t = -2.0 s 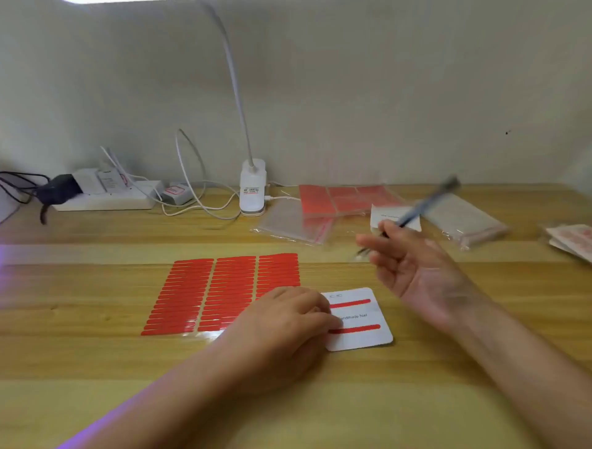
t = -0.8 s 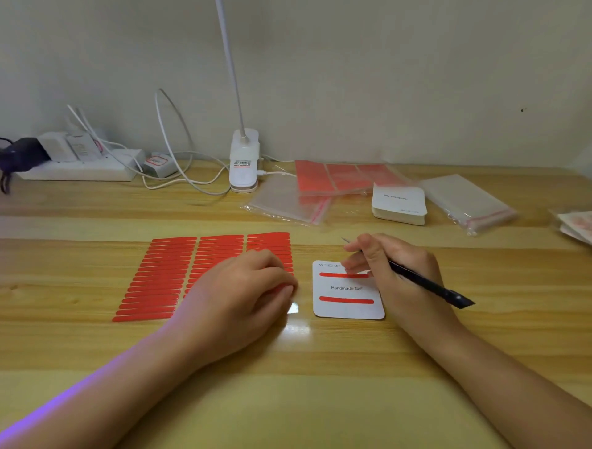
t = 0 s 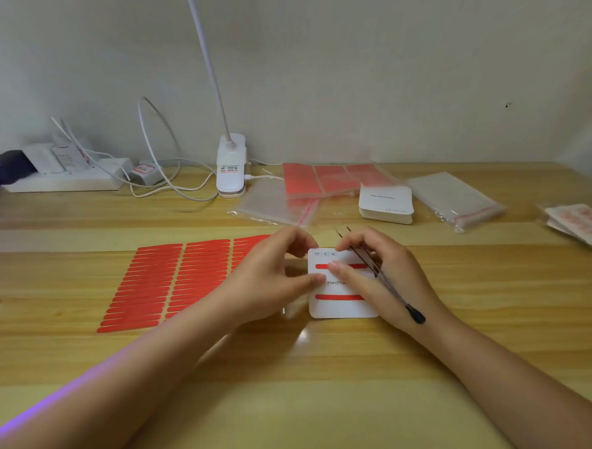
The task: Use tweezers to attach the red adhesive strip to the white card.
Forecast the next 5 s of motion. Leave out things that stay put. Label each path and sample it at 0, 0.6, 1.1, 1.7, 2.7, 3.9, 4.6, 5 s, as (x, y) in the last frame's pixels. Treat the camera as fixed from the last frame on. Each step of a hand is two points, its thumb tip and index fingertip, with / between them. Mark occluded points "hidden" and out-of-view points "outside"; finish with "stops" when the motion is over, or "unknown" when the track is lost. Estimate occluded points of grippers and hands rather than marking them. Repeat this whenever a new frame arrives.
black tweezers: (383, 277) (402, 260) (416, 279) (397, 295) (391, 309) (409, 300) (396, 303) (408, 303)
white Handmade Nail card: (343, 283) (337, 266) (332, 262) (331, 264) (334, 269) stops
red adhesive backing strip: (341, 267) (335, 250) (330, 245) (331, 248) stops
left hand: (323, 276)/(319, 255) (316, 253)/(329, 258) (311, 250)/(327, 253) (315, 252)/(333, 256) (318, 254)/(340, 272) (315, 255)/(340, 267) (317, 255)/(340, 266) (317, 250)/(340, 261)
right hand: (323, 265)/(333, 252) (341, 244)/(349, 234) (356, 224)/(365, 226) (329, 260)/(353, 246) (335, 262)/(345, 264) (342, 256)/(356, 258) (333, 258)/(346, 255) (348, 247)/(350, 248)

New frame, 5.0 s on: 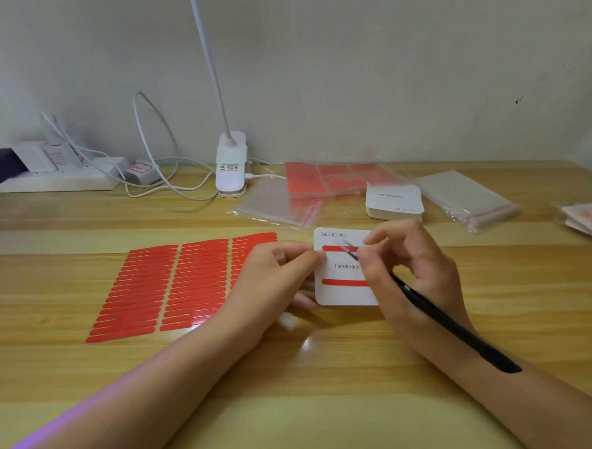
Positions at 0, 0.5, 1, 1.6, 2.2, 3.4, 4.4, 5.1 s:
black tweezers: (430, 308) (374, 287) (380, 281) (390, 275) (470, 297) (428, 307) (422, 311) (425, 312)
left hand: (325, 251)/(350, 262) (333, 253)/(358, 272) (340, 256)/(370, 274) (339, 256)/(367, 269) (332, 254)/(358, 260) (330, 259)/(355, 253) (332, 258)/(358, 256) (327, 257)/(355, 252)
right hand: (360, 246)/(362, 247) (329, 259)/(338, 258) (329, 260)/(336, 266) (333, 261)/(339, 262) (411, 220)/(384, 242) (334, 259)/(366, 263) (346, 252)/(371, 270) (353, 249)/(385, 285)

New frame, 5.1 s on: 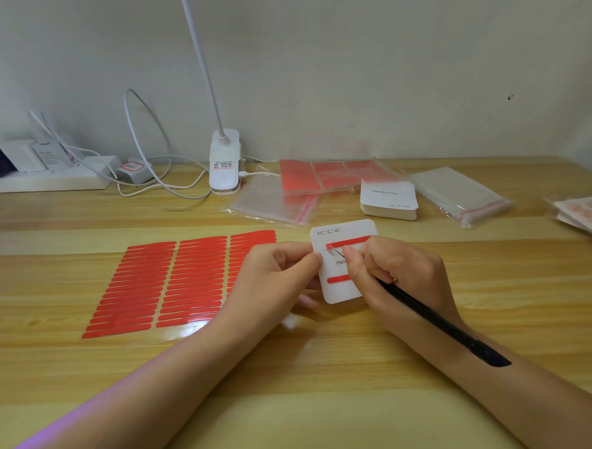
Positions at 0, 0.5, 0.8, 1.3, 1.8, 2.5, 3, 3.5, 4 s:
black tweezers: (419, 307) (417, 311) (413, 312) (417, 312) (451, 296) (499, 271) (506, 257) (507, 224) (504, 234)
red adhesive backing strip: (349, 242) (348, 241) (349, 243) (350, 243) (355, 234) (388, 218) (422, 218) (434, 231) (434, 231)
left hand: (321, 254)/(349, 248) (321, 252)/(351, 252) (323, 256)/(353, 255) (321, 255)/(351, 252) (316, 249)/(351, 241) (312, 247)/(343, 241) (312, 247)/(344, 240) (312, 248)/(344, 242) (324, 255)/(355, 243)
right hand: (347, 245)/(379, 281) (337, 253)/(369, 271) (336, 251)/(364, 272) (347, 245)/(364, 268) (376, 232)/(398, 259) (423, 205)/(447, 234) (427, 211)/(447, 228) (433, 210)/(447, 220) (424, 206)/(430, 217)

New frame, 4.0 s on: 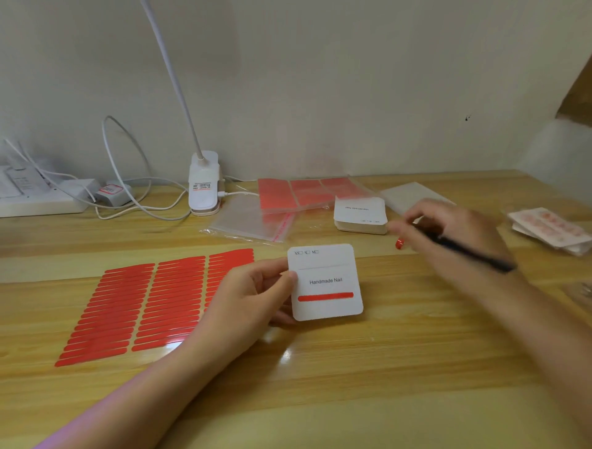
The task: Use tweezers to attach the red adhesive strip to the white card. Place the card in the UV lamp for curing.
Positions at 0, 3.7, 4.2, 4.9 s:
black tweezers: (455, 246) hidden hidden (395, 315)
white Handmade Nail card: (325, 281) hidden (333, 312) (333, 312)

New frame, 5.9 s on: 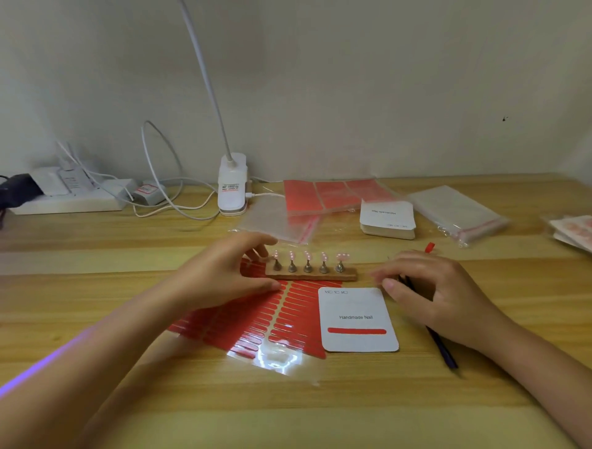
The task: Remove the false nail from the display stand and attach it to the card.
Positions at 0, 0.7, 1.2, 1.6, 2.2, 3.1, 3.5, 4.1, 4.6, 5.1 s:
clear sheet of red adhesive strips: (254, 312) (253, 313) (197, 309) (182, 303) stops
wooden nail display stand: (311, 271) (308, 272) (328, 272) (328, 271) (335, 268) (343, 264) hidden hidden hidden hidden
pink false nail: (342, 256) (339, 256) (361, 254) (361, 255) (371, 252) stops
left hand: (281, 284)/(283, 234) (264, 298)/(264, 239) (210, 291)/(214, 248) (299, 275)/(299, 226) (338, 271)/(336, 254) (378, 266)/(370, 250) (381, 260)/(372, 254) (382, 262)/(370, 257) stops
right hand: (381, 282)/(361, 276) (333, 274)/(328, 254) (356, 271)/(346, 250) (356, 270)/(348, 250) (361, 258)/(358, 252) (364, 262)/(368, 249) (373, 262)/(367, 246) (371, 261)/(366, 249) (374, 257)/(365, 249) (369, 252)/(365, 248)

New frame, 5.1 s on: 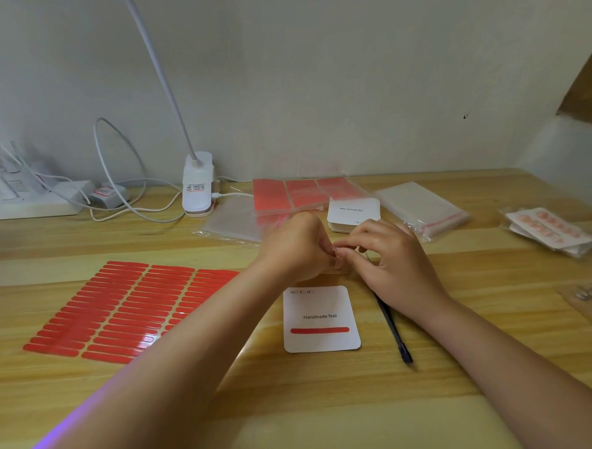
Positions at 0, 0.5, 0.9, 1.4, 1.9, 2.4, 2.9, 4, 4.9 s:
wooden nail display stand: hidden (322, 266) (306, 266) stops
pink false nail: (337, 249) (351, 234) (355, 231) (306, 272) (297, 292) (291, 297) (289, 298) (294, 304) (292, 305)
left hand: (347, 258)/(338, 258) (348, 257)/(338, 255) (330, 252)/(323, 218) (289, 317)/(292, 303) (292, 327)/(296, 300) (293, 325)/(296, 299) (294, 323)/(296, 298) stops
right hand: (334, 250)/(330, 246) (353, 228)/(347, 234) (355, 228)/(348, 230) (308, 271)/(302, 270) (299, 295)/(293, 291) (296, 302)/(294, 302) (293, 304)/(290, 302) (293, 299)/(290, 302) (298, 313)/(295, 314)

